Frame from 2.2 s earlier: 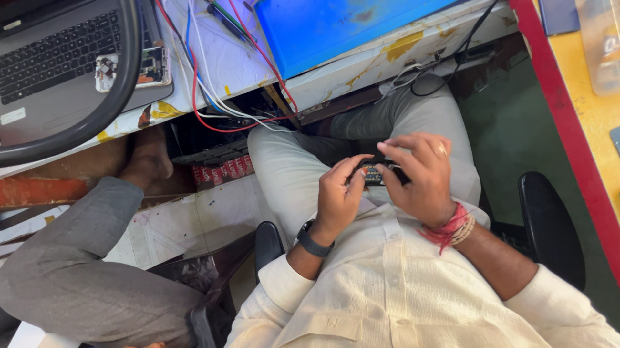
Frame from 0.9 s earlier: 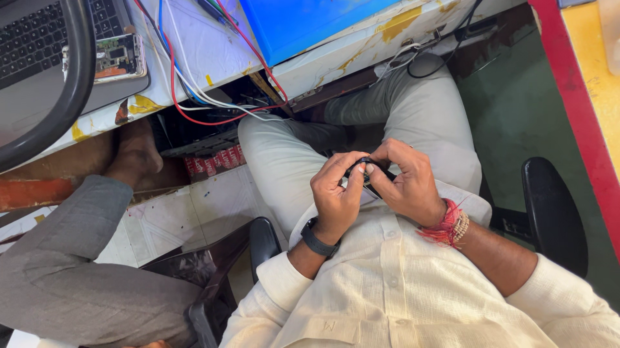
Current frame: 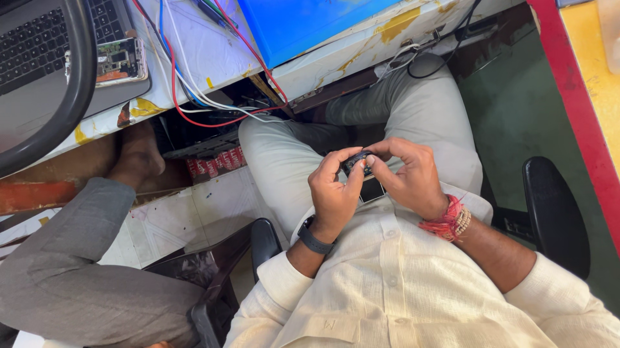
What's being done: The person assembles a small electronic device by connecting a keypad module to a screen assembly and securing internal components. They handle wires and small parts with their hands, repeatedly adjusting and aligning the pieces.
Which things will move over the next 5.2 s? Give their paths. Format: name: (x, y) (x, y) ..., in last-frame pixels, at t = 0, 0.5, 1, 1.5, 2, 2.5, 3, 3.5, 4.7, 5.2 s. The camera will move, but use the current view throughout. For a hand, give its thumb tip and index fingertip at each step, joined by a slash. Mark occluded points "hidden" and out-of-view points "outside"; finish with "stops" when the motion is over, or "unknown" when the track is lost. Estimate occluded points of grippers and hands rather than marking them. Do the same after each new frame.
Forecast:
small opened black keypad phone with screen: (365, 177) (367, 175) (364, 169) (363, 170) (363, 173) (357, 154) (361, 153) (381, 156) (341, 149) (342, 147)
left hand: (364, 151)/(362, 137) (370, 134)/(372, 123) (365, 123)/(367, 112) (364, 133)/(364, 114) (361, 135)/(363, 123) (338, 130)/(336, 111) (336, 134)/(344, 121) (356, 140)/(365, 132) (320, 122)/(348, 104) (319, 129)/(340, 101)
right hand: (367, 155)/(365, 145) (357, 137)/(356, 134) (353, 135)/(347, 125) (355, 147)/(349, 134) (355, 151)/(347, 141) (374, 157)/(368, 119) (383, 143)/(374, 119) (397, 125)/(387, 111) (359, 185)/(361, 153) (362, 184)/(353, 179)

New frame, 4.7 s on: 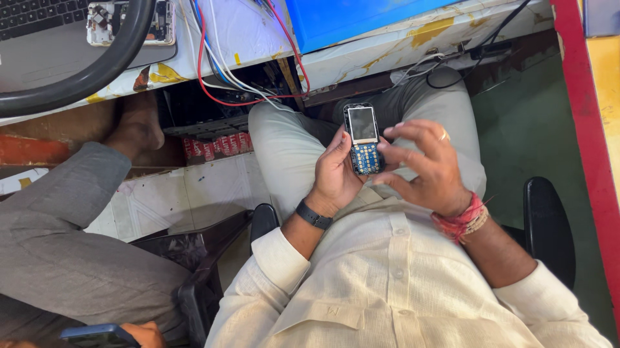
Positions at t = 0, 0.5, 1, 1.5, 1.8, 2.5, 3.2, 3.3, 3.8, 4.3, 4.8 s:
small opened black keypad phone with screen: (363, 139) (364, 138) (367, 142) (371, 147) (372, 147) (386, 159) (390, 162) (390, 162) (382, 158) (377, 151) (372, 160)
left hand: (348, 111)/(376, 97) (347, 116)/(369, 94) (346, 122)/(360, 80) (351, 135)/(364, 84) (348, 127)/(368, 87) (357, 120)/(400, 136) (364, 122)/(401, 140) (366, 123)/(397, 139) (368, 125)/(381, 139) (346, 115)/(369, 103) (338, 138)/(377, 102)
right hand: (374, 177)/(382, 146) (376, 177)/(370, 170) (369, 179)/(375, 166) (373, 180)/(376, 172) (369, 178)/(380, 163) (373, 165)/(380, 151) (373, 167)/(383, 156) (373, 168)/(383, 157) (376, 158)/(377, 147) (372, 175)/(378, 160) (380, 171)/(382, 131)

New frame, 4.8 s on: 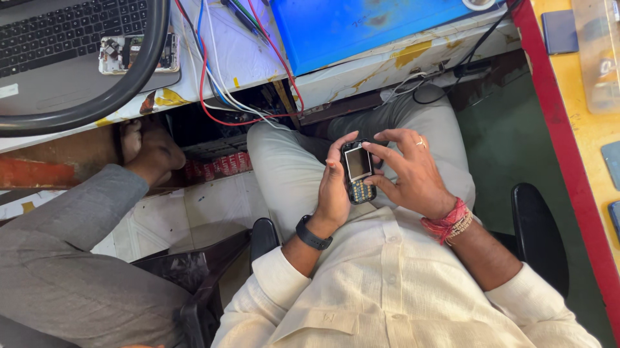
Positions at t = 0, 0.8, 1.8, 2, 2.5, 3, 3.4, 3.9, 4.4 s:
small opened black keypad phone with screen: (358, 171) (371, 177) (365, 173) (364, 174) (363, 175) (367, 175) (368, 174) (370, 179) (368, 181)
left hand: (325, 150)/(361, 119) (356, 150)/(383, 129) (370, 153)/(394, 142) (372, 154)/(393, 145) (373, 153)/(392, 150) (375, 155)/(393, 151) (382, 152)/(397, 149) (382, 158)/(390, 152) (365, 164)/(376, 160)
right hand: (368, 182)/(367, 144) (381, 169)/(380, 157) (380, 160)/(378, 152) (379, 162)/(379, 154) (379, 163)/(380, 158) (379, 162)/(382, 156) (379, 163)/(381, 155) (377, 160)/(382, 154) (379, 164)/(384, 159)

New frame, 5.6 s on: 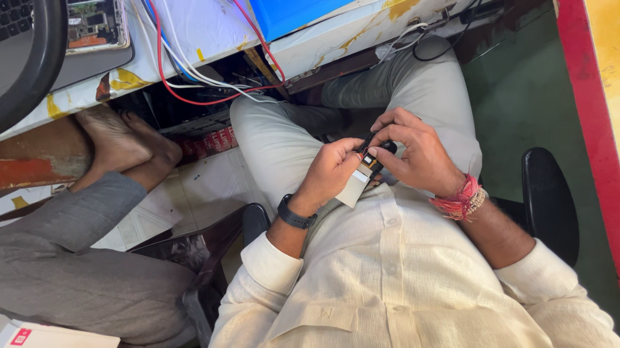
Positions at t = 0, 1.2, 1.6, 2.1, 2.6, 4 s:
left hand: (377, 142)/(395, 134) (372, 133)/(382, 137) (373, 135)/(385, 137) (369, 140)/(385, 141) stops
right hand: (372, 151)/(373, 144) (386, 147)/(384, 139) (385, 150)/(384, 144) (382, 156)/(381, 150) (384, 164)/(384, 156) (377, 166)/(371, 158)

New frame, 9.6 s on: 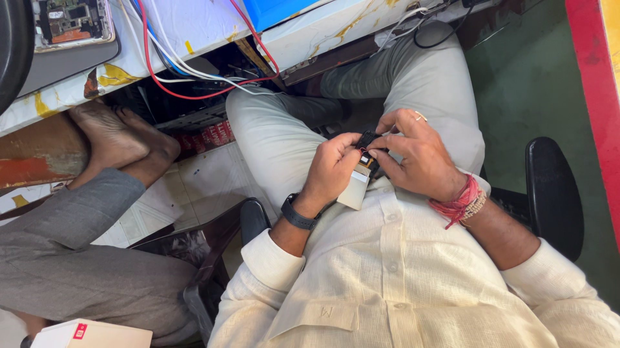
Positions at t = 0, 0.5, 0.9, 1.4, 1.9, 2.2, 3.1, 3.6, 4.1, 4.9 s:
left hand: (371, 136)/(386, 126) (376, 141)/(389, 120) (373, 135)/(387, 115) (370, 136)/(388, 110) (373, 133)/(388, 115) (372, 134)/(384, 116) (372, 132)/(388, 116) (369, 132)/(384, 122) (371, 137)/(388, 123) (366, 138)/(382, 124)
right hand: (373, 156)/(372, 148) (374, 153)/(377, 145) (374, 154)/(374, 144) (382, 158)/(371, 146) (379, 153)/(374, 145) (374, 149)/(375, 141) (371, 141)/(388, 132) (377, 149)/(380, 139) (383, 159)/(376, 148) (386, 165)/(375, 150)

